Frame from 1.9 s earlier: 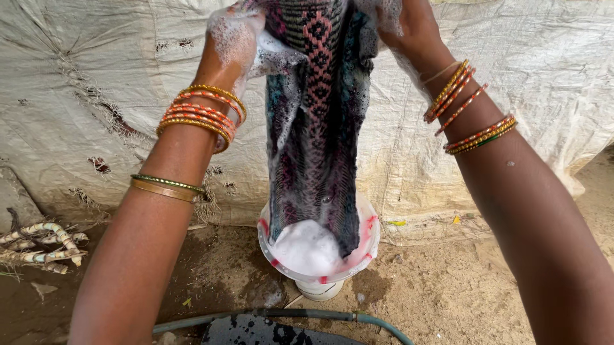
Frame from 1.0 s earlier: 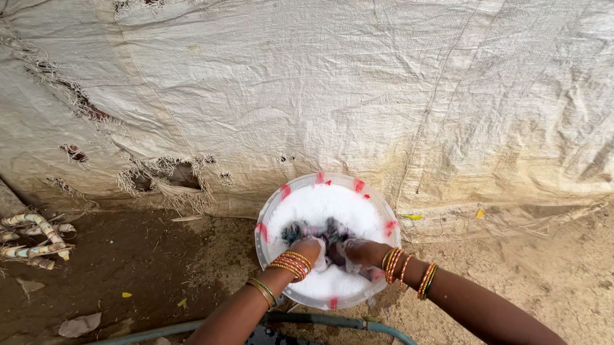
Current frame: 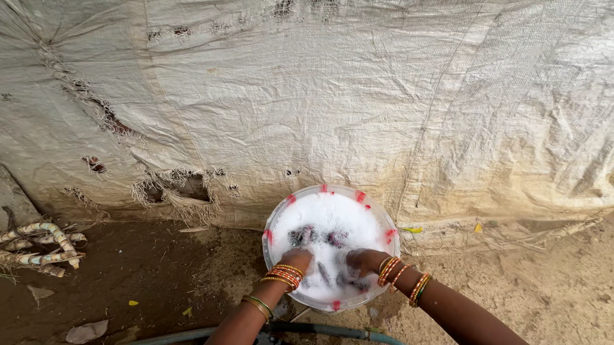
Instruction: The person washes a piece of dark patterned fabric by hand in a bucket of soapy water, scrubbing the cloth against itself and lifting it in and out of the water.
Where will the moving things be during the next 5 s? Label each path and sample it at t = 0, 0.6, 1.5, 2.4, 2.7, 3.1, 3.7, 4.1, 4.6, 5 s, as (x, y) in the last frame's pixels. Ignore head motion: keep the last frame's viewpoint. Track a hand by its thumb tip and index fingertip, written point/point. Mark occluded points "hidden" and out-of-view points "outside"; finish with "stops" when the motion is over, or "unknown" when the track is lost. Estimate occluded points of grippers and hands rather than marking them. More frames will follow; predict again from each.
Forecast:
dark patterned knitted cloth: (324, 251) (339, 239) (334, 247) (324, 241) (320, 251) (312, 251) (326, 256) (349, 258) (341, 269) (349, 259)
left hand: (306, 272)/(305, 271) (296, 198)/(296, 192) (298, 231)/(291, 219) (319, 225)/(330, 214) (304, 229)/(318, 216) (298, 228)/(314, 213) (308, 239)/(330, 230) (341, 258)/(345, 238) (333, 253)/(335, 234) (345, 258)/(345, 237)
right hand: (354, 279)/(342, 265) (376, 204)/(361, 192) (386, 230)/(379, 216) (323, 225)/(322, 212) (315, 233)/(316, 217) (297, 245)/(301, 226) (311, 226)/(307, 216) (354, 225)/(349, 215) (344, 241)/(339, 230) (357, 223)/(349, 214)

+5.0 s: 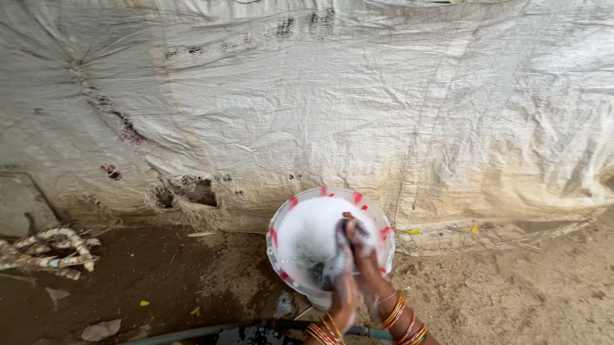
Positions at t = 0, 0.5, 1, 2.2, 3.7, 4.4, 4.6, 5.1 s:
dark patterned knitted cloth: (343, 251) (332, 251) (337, 247) (340, 248) (317, 243) (344, 241) (351, 244) (332, 231)
left hand: (339, 249)/(340, 233) (318, 238)/(320, 224) (324, 236)/(327, 223) (350, 248)/(355, 235) (311, 225)/(326, 217) (345, 234)/(342, 217) (345, 252)/(347, 231) (332, 239)/(332, 229)
right hand: (350, 217)/(344, 211) (333, 233)/(330, 221) (344, 237)/(342, 226) (351, 240)/(340, 216) (328, 261)/(324, 235) (346, 241)/(349, 222) (372, 224)/(362, 216) (336, 220)/(334, 203)

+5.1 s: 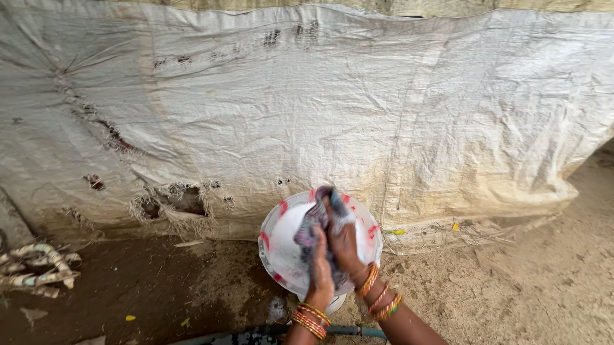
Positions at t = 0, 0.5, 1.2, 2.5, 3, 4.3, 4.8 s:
dark patterned knitted cloth: (322, 228) (313, 228) (313, 254) (333, 232) (323, 238) (337, 230) (318, 241)
left hand: (323, 236)/(322, 227) (310, 232)/(307, 225) (310, 243)/(300, 221) (294, 238)/(298, 232) (296, 222)/(299, 219) (320, 230)/(329, 226) (294, 226)/(313, 231)
right hand: (326, 217)/(323, 201) (321, 229)/(312, 209) (294, 278)/(290, 251) (364, 202)/(355, 206) (327, 248)/(328, 249) (338, 247)/(333, 234) (321, 256)/(310, 255)

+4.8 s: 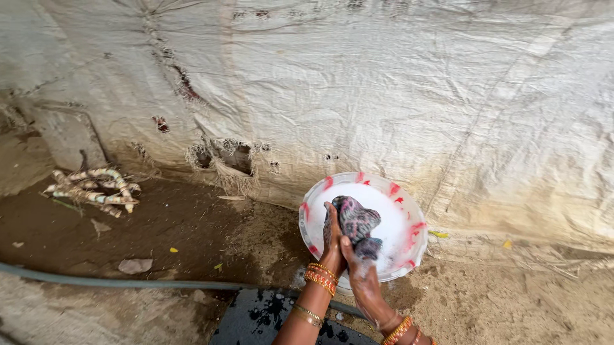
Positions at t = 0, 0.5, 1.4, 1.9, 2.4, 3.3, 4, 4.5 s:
dark patterned knitted cloth: (353, 226) (366, 223) (376, 227) (363, 217) (352, 216) (368, 223) (364, 226) (336, 224)
left hand: (332, 205)/(349, 215) (331, 211)/(335, 210) (355, 219)/(365, 216) (358, 213)/(363, 199) (339, 207)/(349, 205) (327, 205)/(341, 207) (338, 213)/(339, 208) (333, 217)/(337, 214)
right hand: (353, 240)/(342, 237) (400, 186)/(389, 188) (383, 205)/(376, 200) (363, 213)/(361, 205) (352, 219)/(345, 210) (408, 188)/(391, 197) (404, 214)/(392, 215) (334, 237)/(328, 225)

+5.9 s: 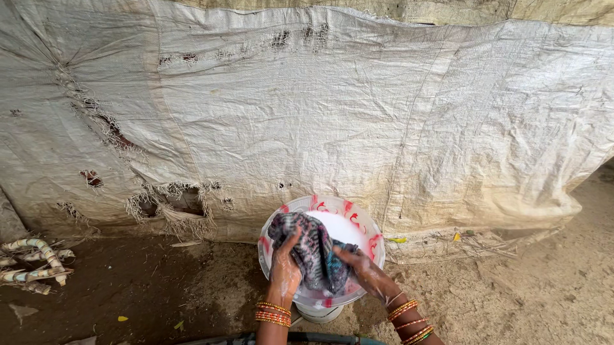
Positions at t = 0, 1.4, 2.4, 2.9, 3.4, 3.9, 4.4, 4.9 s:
dark patterned knitted cloth: (312, 249) (311, 257) (306, 257) (314, 254) (329, 254) (329, 246) (338, 239) (337, 236)
left hand: (289, 235)/(295, 227) (302, 244)/(301, 241) (298, 246)/(300, 243) (303, 241)/(306, 240) (313, 235)/(313, 236) (314, 242)/(316, 236) (310, 237)/(319, 252) (313, 239)/(321, 237)
right hand: (340, 243)/(336, 246) (304, 267)/(299, 265) (317, 260)/(308, 236) (333, 245)/(323, 224) (338, 243)/(336, 241) (327, 240)/(327, 231) (327, 232)/(327, 232) (329, 233)/(329, 234)

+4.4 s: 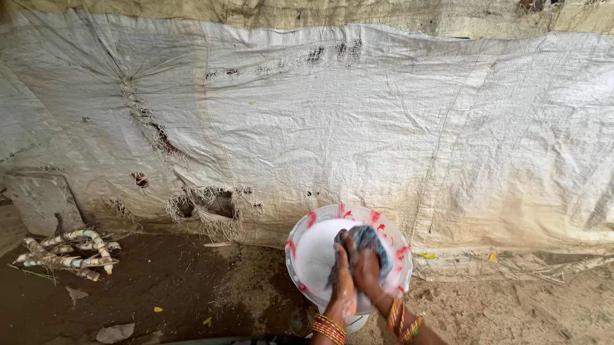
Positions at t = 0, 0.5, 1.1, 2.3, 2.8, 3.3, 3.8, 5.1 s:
dark patterned knitted cloth: (362, 251) (360, 248) (354, 255) (339, 254) (347, 248) (354, 262) (351, 258) (329, 265)
left hand: (333, 247)/(342, 262) (336, 248)/(345, 248) (317, 240)/(337, 243) (329, 248)/(337, 247) (332, 249)/(333, 247) (330, 252)/(329, 251) (315, 244)/(317, 243) (320, 249)/(326, 254)
right hand: (351, 243)/(351, 243) (353, 245)/(352, 246) (361, 228)/(360, 221) (345, 254)/(338, 262) (342, 240)/(346, 239) (355, 253)/(347, 239) (375, 223)/(367, 236) (324, 271)/(332, 270)

